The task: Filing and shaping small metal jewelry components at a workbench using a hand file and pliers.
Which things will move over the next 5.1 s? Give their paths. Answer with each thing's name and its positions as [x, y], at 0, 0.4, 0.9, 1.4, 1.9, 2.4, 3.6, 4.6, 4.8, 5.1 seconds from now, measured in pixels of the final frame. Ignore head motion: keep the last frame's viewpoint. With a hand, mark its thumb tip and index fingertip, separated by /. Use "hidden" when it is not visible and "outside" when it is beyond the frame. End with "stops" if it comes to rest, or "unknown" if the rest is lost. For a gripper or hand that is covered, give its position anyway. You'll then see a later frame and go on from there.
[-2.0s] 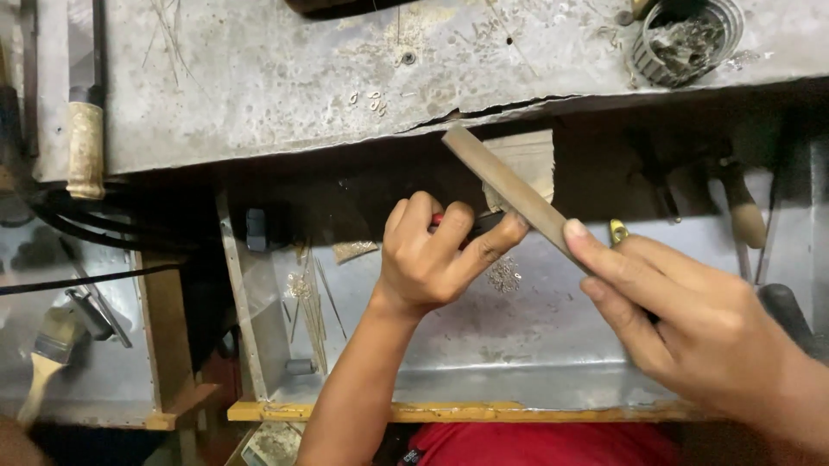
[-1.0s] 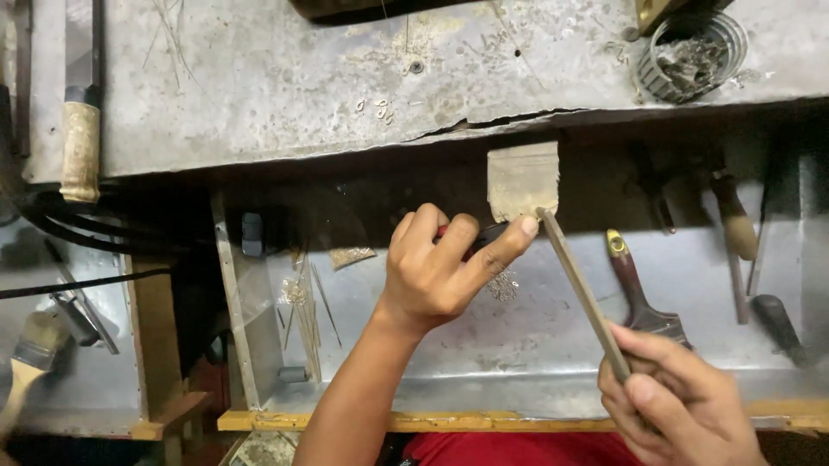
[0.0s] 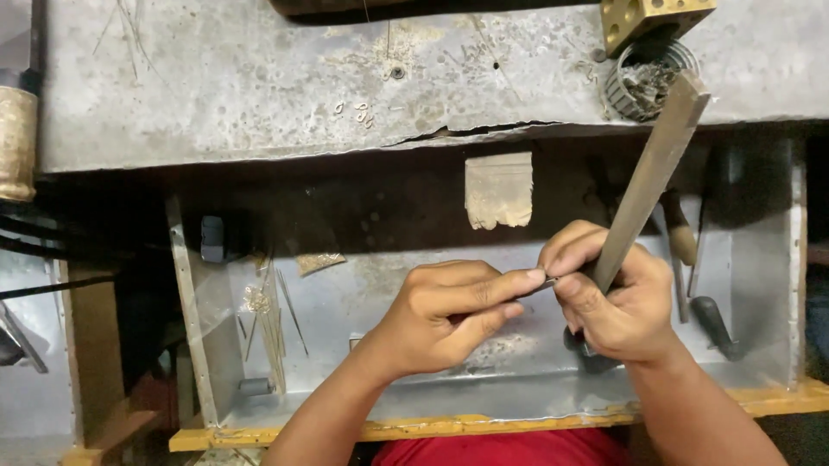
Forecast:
long flat hand file with black handle: [631, 217] [646, 220] [569, 320] [527, 239] [557, 288] [588, 323] [586, 281] [585, 307] [544, 247] [586, 318]
red-handled pliers: [490, 304] [491, 305] [449, 256] [444, 238] [444, 234] [443, 234] [437, 238] stops
tiny metal jewelry link: [551, 278] [551, 281] hidden hidden hidden hidden hidden [512, 229] stops
left hand: [518, 308]/[534, 276] [513, 302]/[536, 275] [462, 239]/[505, 234] [476, 237]/[508, 229] [478, 227]/[509, 232] [482, 222]/[510, 231] [492, 226]/[504, 227] [480, 227]/[503, 229] [469, 229]/[503, 228] [469, 224]/[505, 230]
right hand: [564, 277]/[556, 271] [561, 278]/[560, 270] [599, 363]/[576, 317] [563, 300]/[552, 249] [581, 339]/[568, 285] [616, 366]/[589, 316] [622, 334]/[599, 278] [611, 348]/[595, 298] [574, 297]/[574, 255] [612, 358]/[600, 306]

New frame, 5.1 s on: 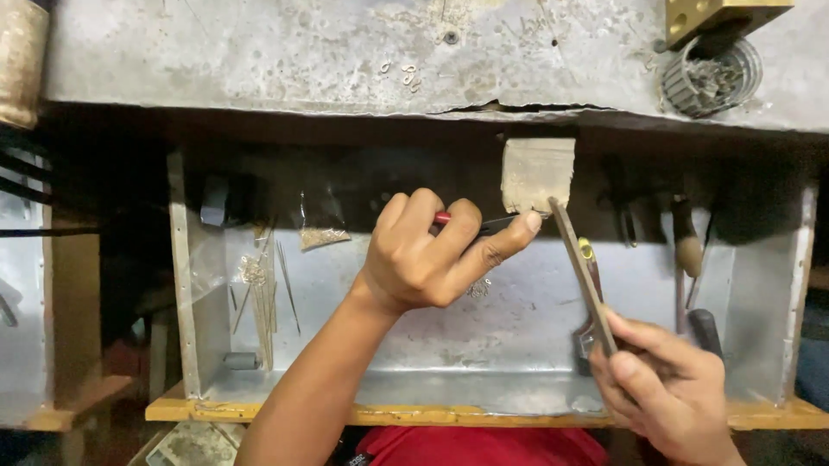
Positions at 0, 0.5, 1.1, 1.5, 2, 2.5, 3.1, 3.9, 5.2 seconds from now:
long flat hand file with black handle: [597, 317] [617, 264] [612, 265] [630, 331] [645, 302] [649, 268] [645, 236] [627, 267] [627, 267]
red-handled pliers: [466, 223] [464, 222] [457, 230] [405, 268] [286, 352] [373, 298] [308, 272] [424, 232] [456, 247]
tiny metal jewelry link: [544, 215] [539, 217] [533, 219] [529, 221] [289, 326] [415, 225] hidden hidden hidden
left hand: [495, 209]/[538, 217] [503, 210]/[538, 214] [488, 229]/[535, 216] [480, 244]/[505, 231] [315, 344]/[254, 357] [391, 280]/[388, 242] [329, 271]/[301, 184] [402, 202]/[457, 198] [459, 251]/[468, 195]
right hand: [618, 360]/[609, 306] [620, 315]/[624, 265] [614, 303]/[612, 250] [653, 362]/[630, 316] [656, 361]/[657, 298] [646, 297]/[658, 250] [634, 272]/[644, 240] [488, 278]/[489, 274] [496, 262]/[497, 259]

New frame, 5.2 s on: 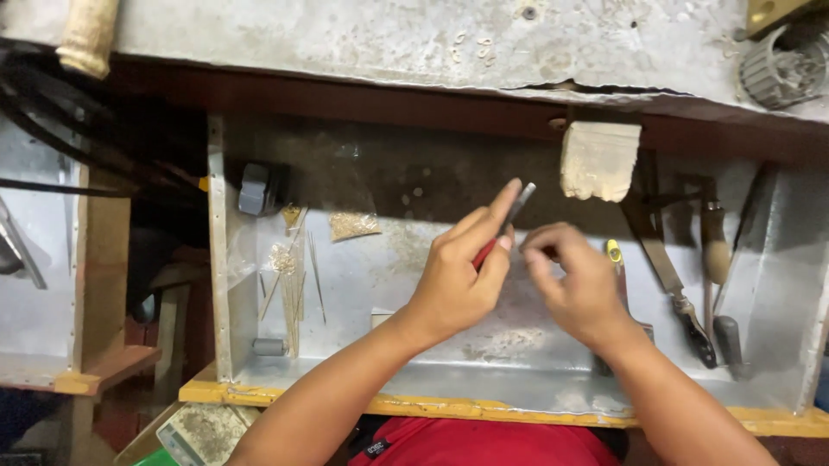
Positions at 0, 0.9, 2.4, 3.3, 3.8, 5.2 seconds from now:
red-handled pliers: [499, 233] [440, 215] [395, 192] [395, 191] [396, 188] [376, 201]
left hand: [500, 237]/[515, 181] [460, 200]/[449, 187] [410, 182]/[420, 184] [409, 182]/[419, 186] [409, 181]/[417, 178] [393, 192]/[400, 187]
right hand: [528, 254]/[528, 251] [553, 215]/[565, 214] [616, 226]/[625, 228] [605, 231]/[624, 251] [578, 218]/[593, 227] [635, 197]/[643, 183]

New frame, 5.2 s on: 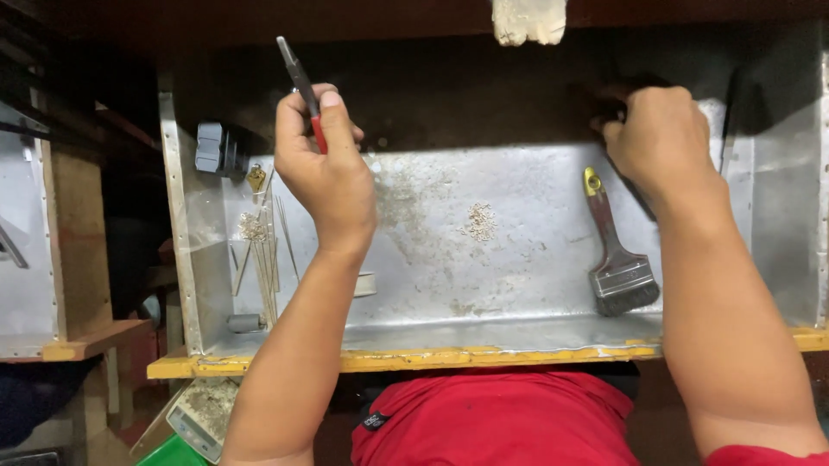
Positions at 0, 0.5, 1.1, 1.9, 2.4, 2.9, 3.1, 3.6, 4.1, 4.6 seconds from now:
red-handled pliers: [313, 113] [287, 106] [276, 100] [331, 105] [352, 104] [369, 109] [370, 109] [414, 132] [482, 157] [476, 183]
left hand: [329, 99]/[338, 99] [300, 90]/[311, 91] [286, 82]/[298, 83] [339, 88]/[331, 60] [359, 91]/[361, 65] [377, 96]/[378, 71] [378, 97]/[378, 74] [424, 132]/[424, 73] [473, 169]/[502, 113] [485, 188]/[509, 137]
right hand: [605, 124]/[612, 111] [562, 128]/[575, 112] [496, 144]/[495, 133] [456, 152]/[473, 152] [472, 154]/[479, 163] [458, 151]/[478, 160] [461, 162]/[465, 172] [484, 152]/[484, 154] [537, 156]/[567, 116] [528, 157]/[522, 146]

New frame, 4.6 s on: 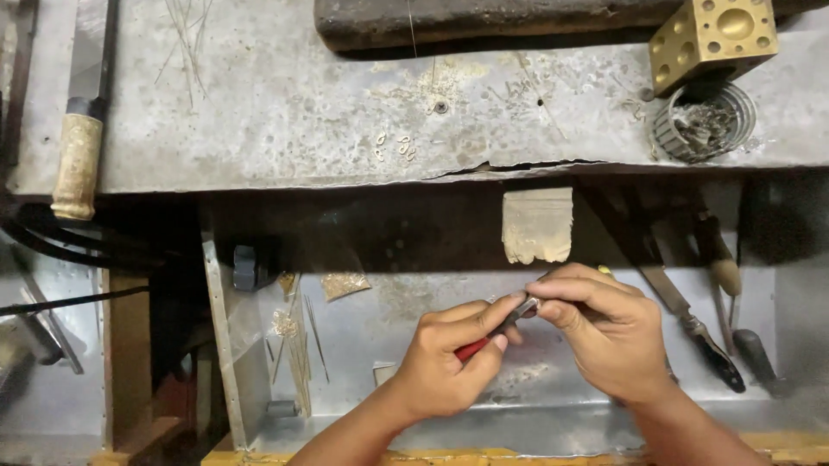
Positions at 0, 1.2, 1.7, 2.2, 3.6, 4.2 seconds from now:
long flat hand file with black handle: [667, 290] [667, 290] [667, 290] [667, 290] [598, 352] [595, 313]
red-handled pliers: [490, 337] [491, 334] [495, 330] [491, 329] [469, 275] [470, 278]
left hand: [499, 335]/[520, 297] [493, 332]/[517, 297] [485, 329]/[516, 297] [491, 329]/[510, 294] [508, 259]/[533, 266] [502, 263]/[537, 271]
right hand: [539, 306]/[533, 290] [542, 302]/[543, 289] [539, 302]/[532, 296] [567, 292]/[566, 267] [616, 400]/[627, 361] [617, 347]/[615, 320]

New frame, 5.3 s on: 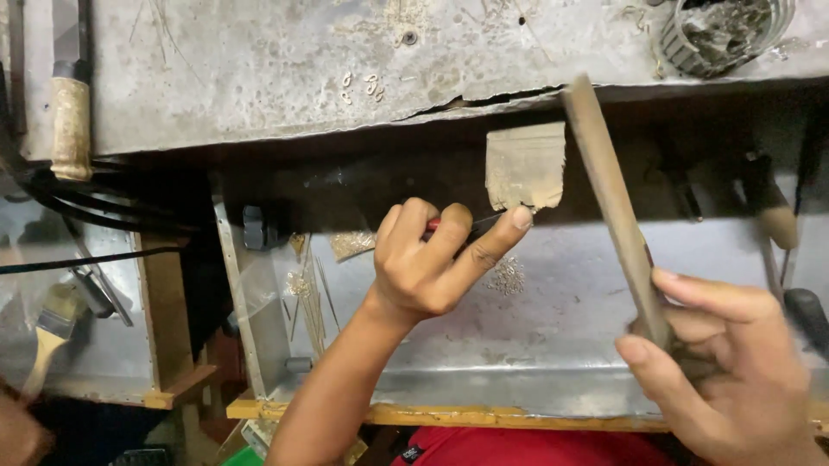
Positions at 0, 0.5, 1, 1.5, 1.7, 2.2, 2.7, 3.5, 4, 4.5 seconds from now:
long flat hand file with black handle: [637, 272] [636, 338] [580, 231] [576, 235] [610, 236] [558, 226] [649, 306] [581, 239] [639, 318] [752, 194]
red-handled pliers: [456, 227] [466, 227] [461, 221] [462, 219] [463, 221] [460, 218] [460, 215] [464, 215] [466, 214] [481, 233]
left hand: [498, 216]/[523, 215] [480, 216]/[524, 212] [494, 213]/[528, 209] [500, 214]/[534, 211] [509, 207]/[533, 211] [509, 216]/[529, 215] [510, 207]/[531, 214] [507, 209]/[529, 212] [515, 206]/[535, 212] [501, 242]/[530, 216]
right hand: [623, 345]/[668, 275] [666, 376]/[644, 324] [621, 280]/[601, 233] [612, 287]/[591, 243] [634, 284]/[615, 233] [597, 282]/[577, 234] [675, 349]/[648, 297] [615, 293]/[599, 248] [666, 359]/[646, 307] [609, 266]/[616, 228]

